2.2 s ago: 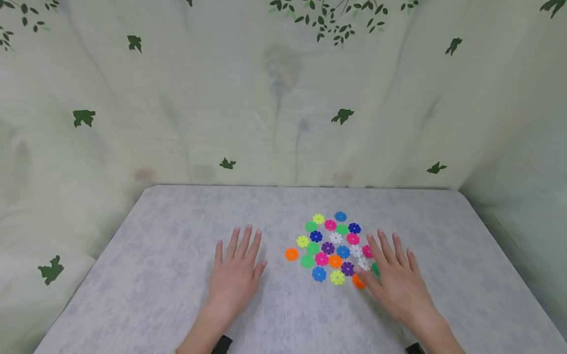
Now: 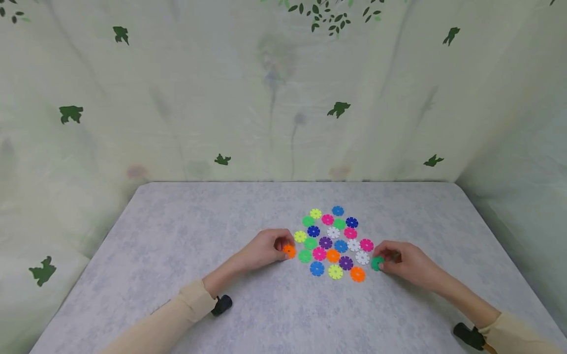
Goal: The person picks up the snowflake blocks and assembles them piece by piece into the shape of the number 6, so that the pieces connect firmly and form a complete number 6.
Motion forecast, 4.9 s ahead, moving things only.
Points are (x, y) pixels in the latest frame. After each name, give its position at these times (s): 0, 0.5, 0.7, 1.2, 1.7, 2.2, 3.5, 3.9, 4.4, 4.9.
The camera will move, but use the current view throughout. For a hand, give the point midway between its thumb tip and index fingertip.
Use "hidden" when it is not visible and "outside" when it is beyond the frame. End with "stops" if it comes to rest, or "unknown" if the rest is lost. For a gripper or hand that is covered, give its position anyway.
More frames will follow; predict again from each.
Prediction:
orange snowflake block: (289, 251) (285, 253) (286, 248) (291, 249) (305, 259) (310, 267) (298, 263) (294, 260) stops
dark green snowflake block: (377, 263) (371, 256) (362, 250) (348, 250) (329, 255) (320, 264) (308, 254) (304, 250) (299, 249) (298, 249)
left hand: (283, 252) (277, 252) (278, 247) (284, 246) (298, 256) (301, 262) (294, 259) (290, 255) stops
right hand: (367, 262) (361, 254) (353, 248) (339, 247) (324, 258) (315, 265) (351, 245) (362, 243) stops

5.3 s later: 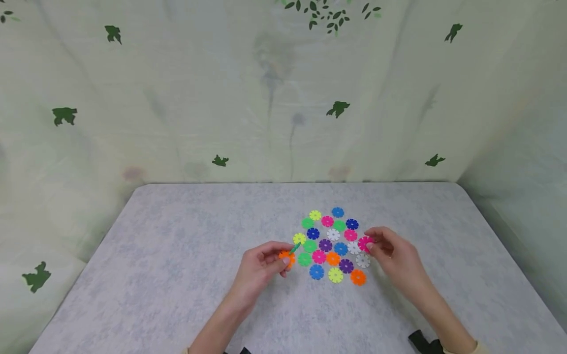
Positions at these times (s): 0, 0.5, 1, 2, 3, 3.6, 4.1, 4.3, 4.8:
orange snowflake block: (287, 260) (294, 265) (303, 275) (306, 283) (304, 294) (298, 289) (298, 290) (299, 291) (303, 296)
dark green snowflake block: (295, 249) (302, 255) (310, 265) (316, 274) (306, 280) (299, 274) (299, 276) (300, 277) (304, 281)
pink snowflake block: (365, 244) (352, 250) (337, 256) (326, 266) (309, 266) (301, 261) (301, 263) (302, 264) (304, 268)
orange snowflake block: (358, 278) (358, 278) (358, 278) (358, 278) (358, 278) (358, 278) (358, 279) (359, 281) (347, 266)
left hand: (284, 254) (289, 259) (300, 267) (304, 277) (298, 267) (292, 256) (293, 258) (293, 259) (296, 263)
right hand: (358, 242) (341, 245) (326, 252) (314, 264) (321, 260) (349, 264) (349, 279) (350, 281) (336, 266)

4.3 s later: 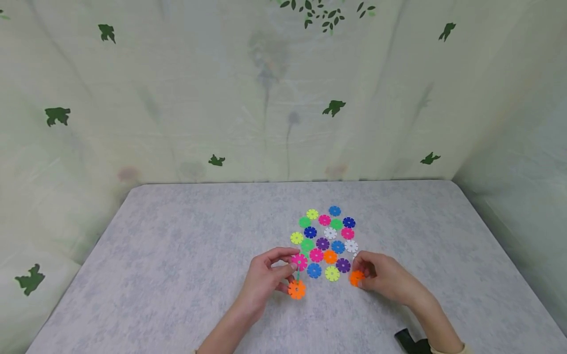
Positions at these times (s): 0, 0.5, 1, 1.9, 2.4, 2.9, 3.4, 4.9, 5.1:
orange snowflake block: (297, 290) (301, 295) (308, 300) (307, 308) (305, 310) (310, 306) (307, 301) (307, 310) (307, 312)
dark green snowflake block: (298, 275) (302, 280) (308, 284) (309, 292) (307, 294) (308, 290) (304, 285) (307, 294) (308, 297)
pink snowflake block: (299, 263) (302, 266) (308, 270) (312, 278) (311, 280) (309, 276) (303, 272) (309, 280) (309, 282)
orange snowflake block: (356, 278) (344, 264) (332, 260) (321, 268) (320, 270) (316, 266) (308, 261) (316, 271) (317, 274)
left hand: (291, 257) (294, 262) (299, 267) (304, 273) (303, 275) (304, 272) (297, 266) (305, 276) (305, 279)
right hand: (347, 279) (333, 264) (322, 259) (314, 267) (312, 269) (316, 265) (322, 271) (317, 258) (316, 261)

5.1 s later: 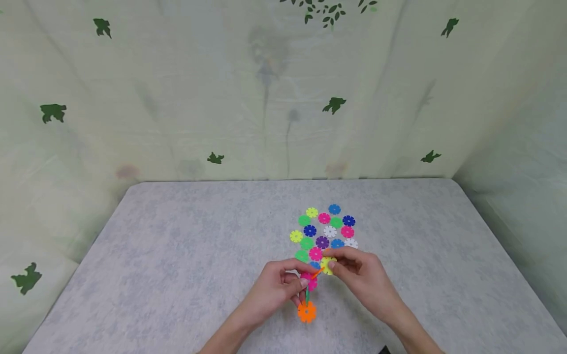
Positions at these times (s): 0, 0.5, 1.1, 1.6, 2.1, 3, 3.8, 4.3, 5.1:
orange snowflake block: (307, 312) (310, 316) (319, 323) (326, 301) (327, 305) (330, 308) (332, 318) (327, 334) (336, 318)
dark green snowflake block: (307, 296) (309, 300) (312, 310) (317, 294) (316, 296) (318, 300) (320, 308) (317, 321) (324, 308)
pink snowflake block: (309, 281) (310, 285) (305, 295) (306, 285) (306, 287) (307, 290) (308, 296) (307, 306) (310, 299)
orange snowflake block: (317, 273) (317, 275) (309, 281) (305, 273) (304, 274) (304, 275) (307, 282) (309, 290) (307, 286)
yellow snowflake block: (328, 265) (323, 266) (312, 269) (304, 260) (302, 260) (303, 263) (306, 269) (312, 278) (305, 271)
white snowflake block: (360, 256) (360, 256) (360, 256) (360, 256) (360, 256) (358, 262) (333, 261) (319, 266) (312, 260)
left hand: (305, 278) (305, 274) (301, 270) (293, 263) (292, 257) (294, 259) (300, 265) (304, 271) (300, 265)
right hand: (316, 260) (313, 261) (305, 265) (330, 249) (350, 254) (348, 260) (324, 257) (313, 266) (332, 250)

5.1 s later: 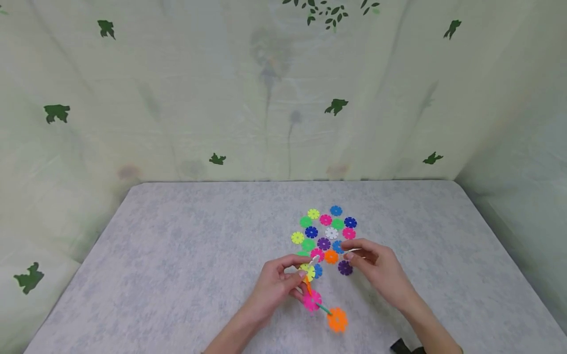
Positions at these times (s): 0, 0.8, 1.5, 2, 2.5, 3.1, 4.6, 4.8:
orange snowflake block: (338, 320) (333, 316) (333, 321) (334, 326) (329, 335) (343, 336) (349, 324) (352, 322)
dark green snowflake block: (325, 310) (321, 307) (320, 311) (321, 314) (319, 323) (329, 326) (336, 323) (337, 321)
pink snowflake block: (312, 300) (308, 299) (309, 301) (309, 304) (308, 310) (316, 316) (322, 320) (323, 319)
orange snowflake block: (308, 287) (306, 285) (306, 287) (308, 290) (307, 294) (314, 301) (313, 309) (314, 308)
yellow snowflake block: (307, 272) (304, 271) (306, 272) (308, 275) (309, 281) (312, 287) (304, 297) (305, 296)
white snowflake block: (314, 262) (311, 259) (313, 261) (316, 264) (318, 272) (318, 275) (304, 282) (304, 283)
purple snowflake block: (346, 267) (346, 268) (344, 264) (334, 260) (327, 265) (324, 264) (306, 269) (306, 269)
right hand: (334, 251) (337, 269) (334, 262) (325, 254) (318, 258) (313, 261) (343, 246) (342, 249)

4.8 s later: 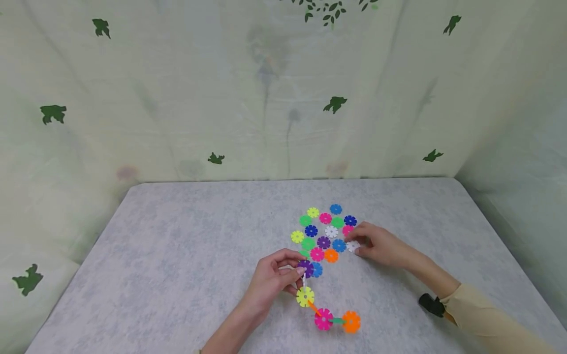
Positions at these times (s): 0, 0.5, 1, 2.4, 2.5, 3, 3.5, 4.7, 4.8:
orange snowflake block: (352, 322) (357, 317) (357, 319) (356, 343) (357, 342) (360, 318) (355, 311) stops
dark green snowflake block: (338, 321) (343, 318) (343, 319) (340, 341) (341, 341) (345, 319) (341, 312) stops
pink snowflake block: (323, 319) (329, 318) (328, 319) (324, 338) (325, 338) (330, 320) stops
orange snowflake block: (314, 308) (318, 309) (318, 309) (315, 323) (316, 323) (318, 309) stops
yellow snowflake block: (305, 296) (307, 298) (307, 298) (307, 310) (307, 309) (308, 298) stops
white snowflake block: (304, 282) (306, 283) (306, 283) (308, 294) (308, 294) (305, 283) stops
purple snowflake block: (306, 268) (305, 269) (305, 269) (311, 281) (311, 280) (305, 269) stops
white snowflake block: (353, 246) (354, 250) (347, 261) (317, 271) (317, 271) (311, 259) stops
blue snowflake block: (338, 246) (338, 246) (338, 246) (338, 246) (338, 246) (338, 246) (338, 246) (347, 255) (344, 257)
left hand: (298, 264) (297, 265) (297, 265) (305, 274) (306, 274) (300, 265) stops
right hand: (342, 248) (343, 251) (335, 260) (312, 270) (311, 269) (330, 252) (333, 244) (335, 254) (333, 255)

